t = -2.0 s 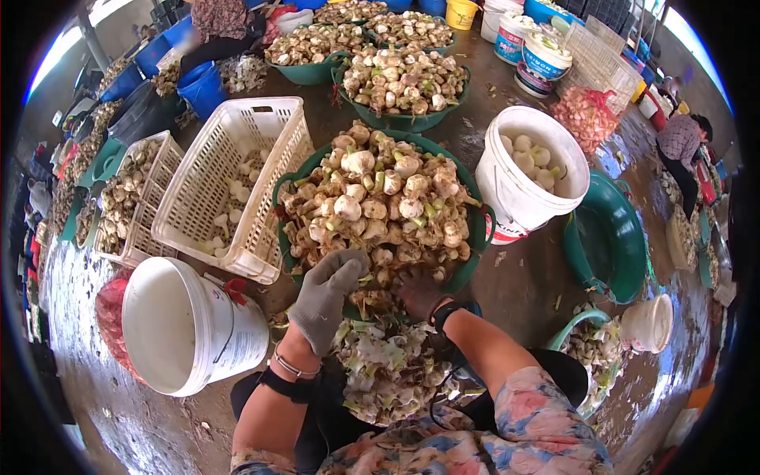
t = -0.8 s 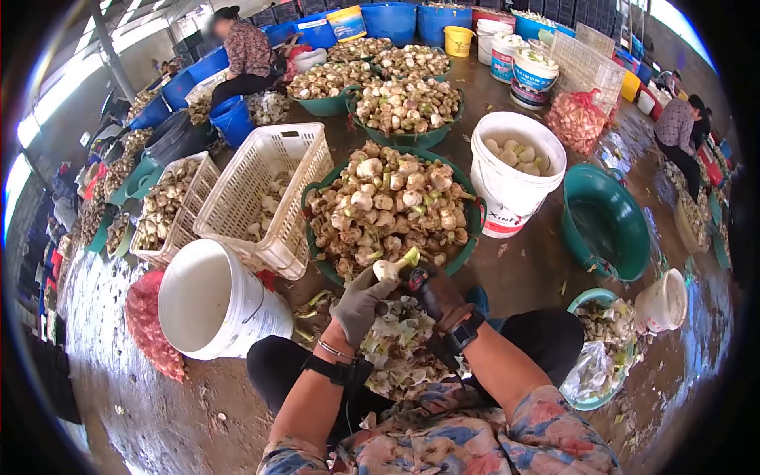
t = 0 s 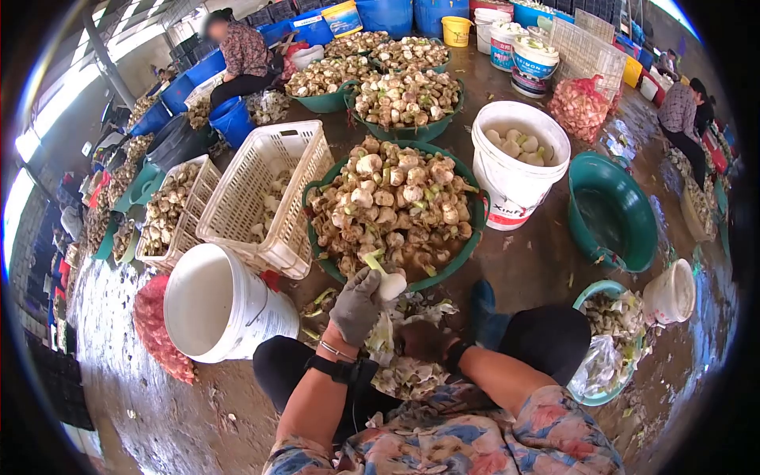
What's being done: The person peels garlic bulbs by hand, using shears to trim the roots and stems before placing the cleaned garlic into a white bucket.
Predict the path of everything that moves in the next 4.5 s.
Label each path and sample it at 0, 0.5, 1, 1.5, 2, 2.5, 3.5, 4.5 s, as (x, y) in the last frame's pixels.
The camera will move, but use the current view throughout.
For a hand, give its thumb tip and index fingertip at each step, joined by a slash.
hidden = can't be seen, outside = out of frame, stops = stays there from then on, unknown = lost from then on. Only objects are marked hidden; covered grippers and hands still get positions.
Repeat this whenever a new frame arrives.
small red and black shears: (412, 284) (404, 278) (420, 249) (413, 240) (408, 277) (414, 289) hidden (403, 268)
garlic bulb with green stem: (391, 284) (272, 190) hidden hidden hidden hidden hidden hidden
garlic bulb with green stem: hidden hidden hidden (388, 239) (379, 270) (384, 279) (296, 204) hidden
left hand: (374, 273)/(392, 271) (271, 207)/(292, 202) (336, 203)/(349, 200) (400, 252)/(386, 226) (370, 263)/(379, 255) (378, 283)/(372, 265) (292, 223)/(307, 214) (387, 249)/(391, 248)
right hand: (406, 345)/(400, 332) (405, 278)/(407, 273) (427, 247)/(432, 242) (401, 245)/(398, 238) (404, 275)/(404, 265) (405, 287)/(402, 283) (415, 304)/(415, 292) (400, 253)/(405, 240)

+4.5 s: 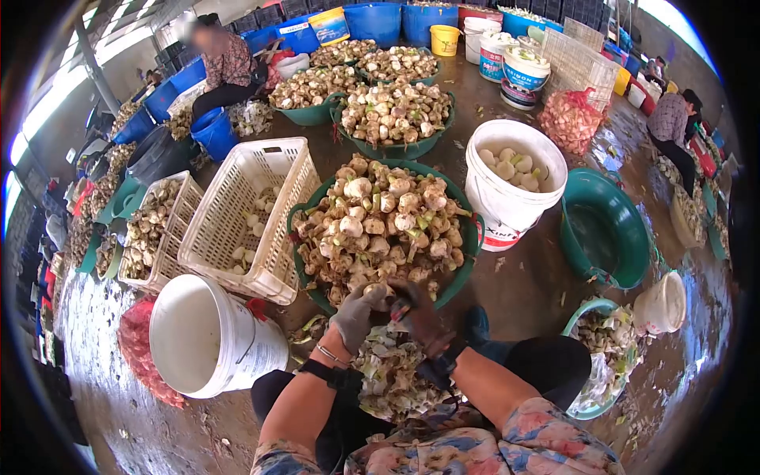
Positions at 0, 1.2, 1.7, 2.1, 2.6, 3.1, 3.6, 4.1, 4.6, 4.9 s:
small red and black shears: (399, 308) (415, 335) (420, 330) (417, 312) (414, 294) (411, 278) (414, 292) (418, 315) (415, 321) (417, 336)
garlic bulb with green stem: (375, 292) (385, 327) (397, 342) (368, 312) (420, 265) hidden hidden hidden hidden hidden
garlic bulb with green stem: hidden hidden hidden hidden hidden hidden (396, 298) (391, 318) (387, 320) (393, 325)
left hand: (382, 289)/(385, 285) (382, 326)/(390, 319) (391, 334)/(394, 325) (348, 307)/(368, 296) (373, 280)/(378, 278) (374, 264)/(381, 264) (404, 307)/(397, 284) (404, 337)/(382, 301) (379, 319)/(390, 318) (397, 321)/(394, 316)
right hand: (396, 293)/(400, 277) (421, 331)/(412, 322) (414, 333)/(415, 323) (405, 385)/(405, 374) (437, 257)/(419, 255) (417, 279)/(415, 271) (407, 285)/(405, 285) (411, 312)/(402, 304) (411, 319)/(405, 309) (409, 332)/(403, 324)

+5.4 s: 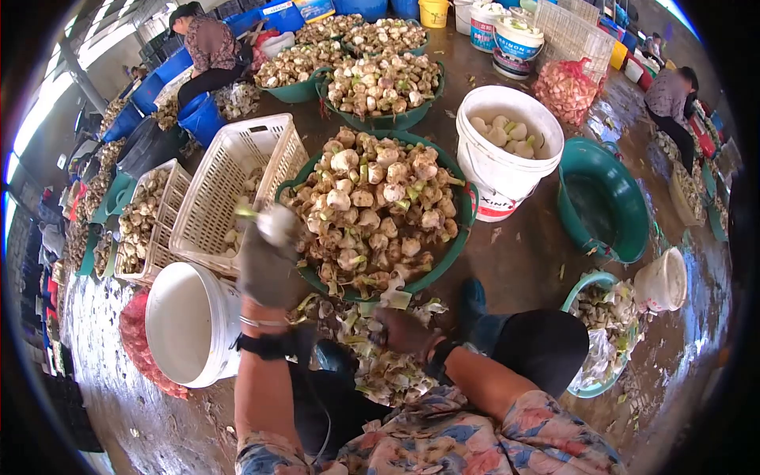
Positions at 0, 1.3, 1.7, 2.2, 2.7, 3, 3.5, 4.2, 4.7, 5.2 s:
small red and black shears: hidden (407, 297) (409, 307) (388, 300) (372, 294) (391, 277) (423, 250) (410, 286) (413, 293) (418, 302)
garlic bulb with green stem: hidden (375, 296) (375, 298) (359, 296) (355, 260) (220, 186) hidden hidden hidden hidden
garlic bulb with green stem: hidden hidden hidden hidden hidden hidden (390, 250) (379, 286) (380, 300) (388, 302)
left hand: (257, 225)/(279, 215) (376, 297)/(374, 279) (365, 290)/(358, 272) (340, 282)/(366, 277) (331, 246)/(357, 241) (247, 208)/(268, 204) (407, 271)/(388, 229) (396, 305)/(369, 266) (373, 295)/(391, 293) (398, 301)/(386, 281)
right hand: (377, 329)/(378, 313) (401, 295)/(402, 281) (404, 300)/(394, 294) (404, 340)/(407, 326) (370, 296)/(365, 288) (436, 237)/(448, 217) (413, 257)/(410, 245) (401, 284)/(398, 279) (405, 293)/(403, 282) (402, 307)/(397, 293)

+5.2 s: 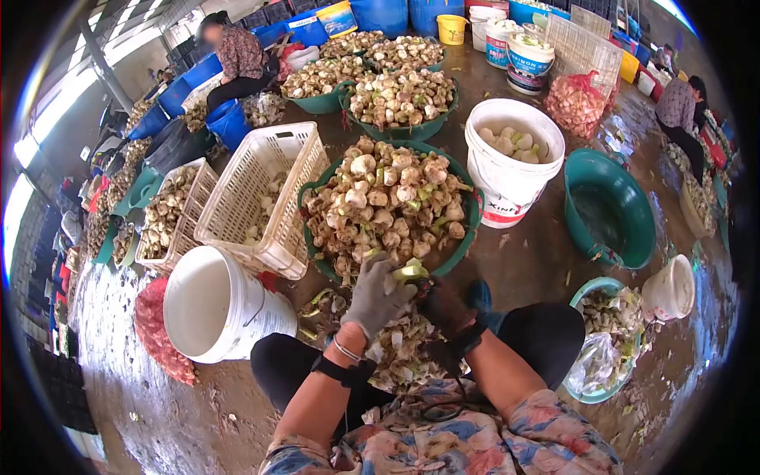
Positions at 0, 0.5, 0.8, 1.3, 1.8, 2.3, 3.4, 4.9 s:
small red and black shears: (423, 289) (407, 293) (396, 296) (382, 280) (392, 271) (386, 274) (412, 247) (405, 286)
garlic bulb with green stem: (393, 280) (364, 267) (366, 262) (373, 249) (372, 249) (366, 248) hidden hidden
garlic bulb with green stem: hidden hidden hidden hidden hidden hidden (391, 248) (374, 280)
left hand: (402, 280)/(392, 261) (357, 262)/(373, 254) (358, 256)/(380, 257) (351, 241)/(362, 237) (355, 240)/(357, 236) (349, 239)/(353, 236) (395, 232)/(373, 193) (360, 266)/(375, 270)
right hand: (407, 292)/(403, 280) (404, 347)/(398, 332) (384, 295)/(383, 282) (371, 274)/(372, 272) (387, 260)/(384, 265) (379, 273)/(382, 272) (409, 239)/(402, 240) (397, 284)/(389, 278)

